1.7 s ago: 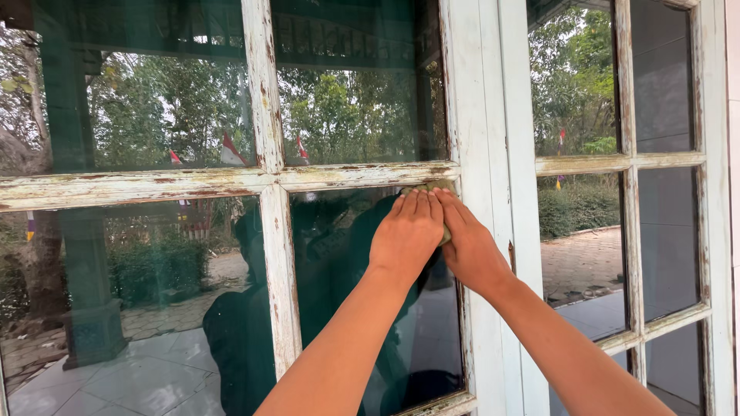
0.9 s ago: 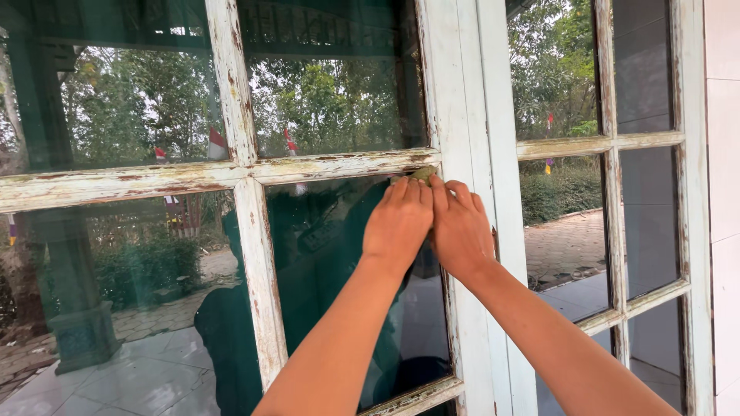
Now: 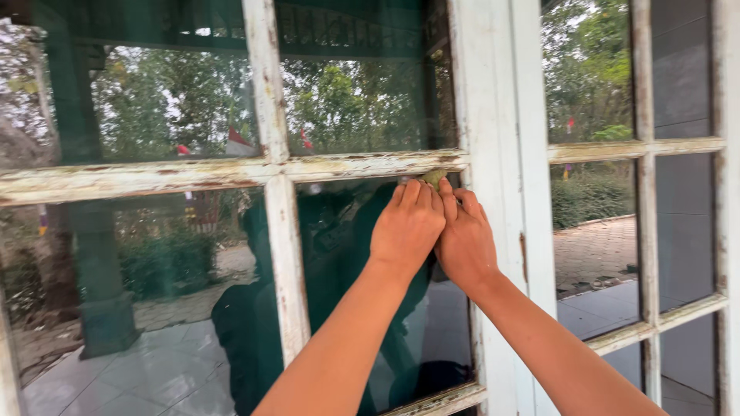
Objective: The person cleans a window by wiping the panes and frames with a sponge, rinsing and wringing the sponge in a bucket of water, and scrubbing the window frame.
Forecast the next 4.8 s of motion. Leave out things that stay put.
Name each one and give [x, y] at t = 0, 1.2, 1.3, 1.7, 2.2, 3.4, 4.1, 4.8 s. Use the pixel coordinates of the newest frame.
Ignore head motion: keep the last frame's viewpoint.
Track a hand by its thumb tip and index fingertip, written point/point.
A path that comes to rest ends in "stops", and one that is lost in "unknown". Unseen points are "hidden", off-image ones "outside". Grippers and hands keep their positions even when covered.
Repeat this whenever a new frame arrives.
green scouring sponge: [435, 192] [337, 285] [348, 322] [359, 205] [327, 241] [374, 229] [431, 309] [469, 380]
left hand: [425, 206]/[426, 193] [322, 299]/[316, 282] [334, 335]/[326, 317] [330, 222]/[350, 169] [323, 293]/[321, 253] [367, 265]/[368, 222] [411, 338]/[417, 309] [458, 409]/[458, 375]
right hand: [439, 227]/[437, 188] [356, 297]/[311, 255] [360, 338]/[316, 300] [379, 215]/[362, 184] [347, 278]/[334, 263] [393, 270]/[370, 232] [445, 332]/[440, 319] [487, 412]/[487, 398]

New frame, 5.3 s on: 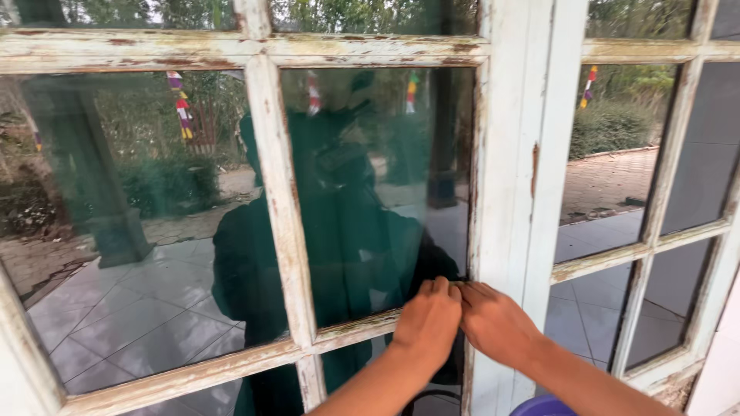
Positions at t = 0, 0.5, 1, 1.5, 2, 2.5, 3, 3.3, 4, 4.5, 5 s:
green scouring sponge: [458, 296] [388, 326] [329, 342] [288, 252] [179, 176] [180, 87] [235, 245] [153, 100] outside outside outside
left hand: [444, 308]/[448, 295] [378, 349]/[374, 326] [315, 365]/[310, 338] [249, 277]/[250, 242] [142, 223]/[166, 169] [177, 121]/[170, 81] [205, 278]/[212, 258] [144, 137]/[144, 107] outside outside outside
right hand: [466, 318]/[463, 308] [396, 361]/[381, 342] [335, 362]/[325, 349] [285, 270]/[288, 234] [242, 207]/[198, 168] [243, 124]/[196, 77] [278, 267]/[249, 248] [224, 147]/[178, 101] outside [26, 270]/outside [29, 124]/outside

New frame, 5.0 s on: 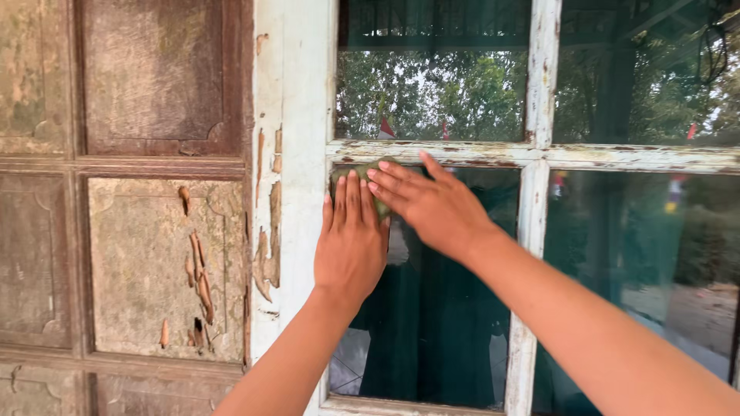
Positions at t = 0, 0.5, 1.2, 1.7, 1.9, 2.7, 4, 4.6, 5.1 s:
green scouring sponge: [364, 188] [488, 232] [480, 373] outside outside [354, 414] [424, 328] [358, 391] [343, 288]
left hand: [385, 223]/[362, 184] [473, 273]/[477, 230] outside/[473, 375] outside outside outside/[344, 415] [395, 342]/[413, 322] outside/[350, 393] [332, 315]/[340, 285]
right hand: [406, 206]/[370, 186] [523, 272]/[491, 234] outside/[491, 375] outside/[499, 412] outside/[500, 408] outside/[371, 407] [444, 337]/[433, 320] [379, 392]/[366, 370] [367, 305]/[354, 283]

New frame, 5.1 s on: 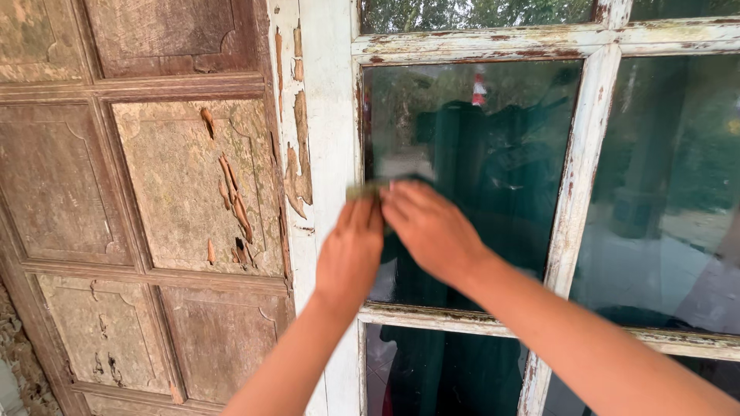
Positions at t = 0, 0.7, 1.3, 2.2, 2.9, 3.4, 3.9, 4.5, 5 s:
green scouring sponge: [375, 202] [497, 320] [425, 316] [527, 323] [412, 318] [451, 321] [591, 247] [575, 298] [597, 225]
left hand: [364, 230]/[372, 200] [492, 349]/[501, 334] [419, 338]/[426, 322] [523, 355]/[534, 331] [397, 337]/[405, 316] [443, 365]/[443, 335] [587, 283]/[594, 257] [563, 327]/[571, 304] [590, 259]/[597, 236]
right hand: [401, 219]/[387, 197] [530, 338]/[524, 331] [449, 363]/[455, 345] [554, 352]/[550, 344] [422, 359]/[427, 339] [463, 354]/[457, 333] [622, 280]/[615, 258] [598, 335]/[587, 301] [627, 254]/[615, 235]

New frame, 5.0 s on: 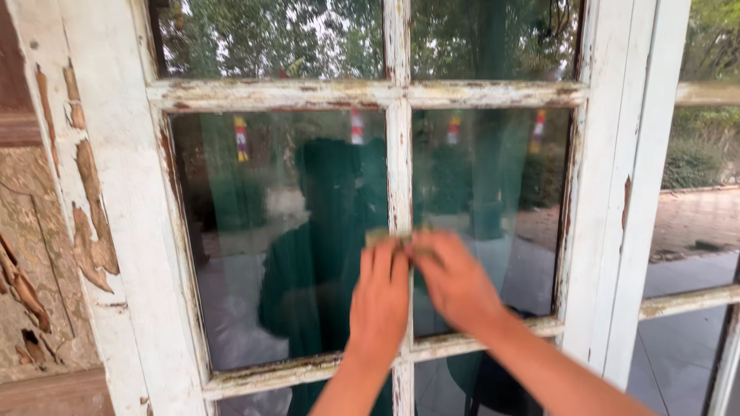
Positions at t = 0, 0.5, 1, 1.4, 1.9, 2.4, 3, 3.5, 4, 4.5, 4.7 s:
green scouring sponge: [400, 245] [399, 124] [401, 290] [405, 330] [433, 340] [520, 316] [490, 326] [444, 332] [457, 332] [415, 337] [415, 336]
left hand: [401, 275]/[402, 254] [391, 154]/[400, 123] [395, 325]/[401, 301] [397, 368]/[406, 341] [433, 376]/[438, 349] [529, 337]/[530, 325] [494, 351]/[495, 343] [458, 368]/[449, 340] [464, 369]/[463, 336] [431, 369]/[418, 339] [428, 371]/[417, 342]
right hand: [424, 266]/[411, 252] [425, 152]/[409, 134] [422, 312]/[409, 305] [424, 357]/[411, 347] [464, 367]/[449, 355] [554, 336]/[537, 321] [511, 347]/[497, 322] [471, 357]/[451, 326] [484, 360]/[458, 322] [438, 351]/[423, 334] [433, 352]/[418, 331]

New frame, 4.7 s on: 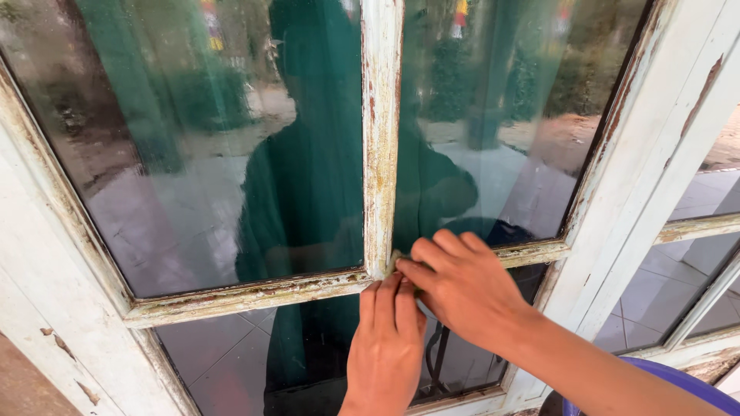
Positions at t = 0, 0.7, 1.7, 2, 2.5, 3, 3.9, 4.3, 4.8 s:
green scouring sponge: [404, 268] [415, 271] [401, 274] [423, 277] [405, 273] [405, 273] [549, 243] [550, 242] [560, 240]
left hand: [415, 309]/[405, 277] [421, 309]/[414, 279] [418, 303]/[402, 273] [439, 309]/[425, 277] [426, 309]/[417, 281] [415, 307]/[407, 285] [546, 291]/[555, 258] [539, 292]/[551, 260] [548, 287]/[565, 263]
right hand: [424, 288]/[407, 263] [425, 291]/[407, 255] [418, 291]/[395, 262] [447, 296]/[416, 262] [431, 288]/[403, 257] [423, 284]/[402, 260] [571, 261]/[551, 238] [565, 260]/[554, 244] [579, 259]/[567, 240]

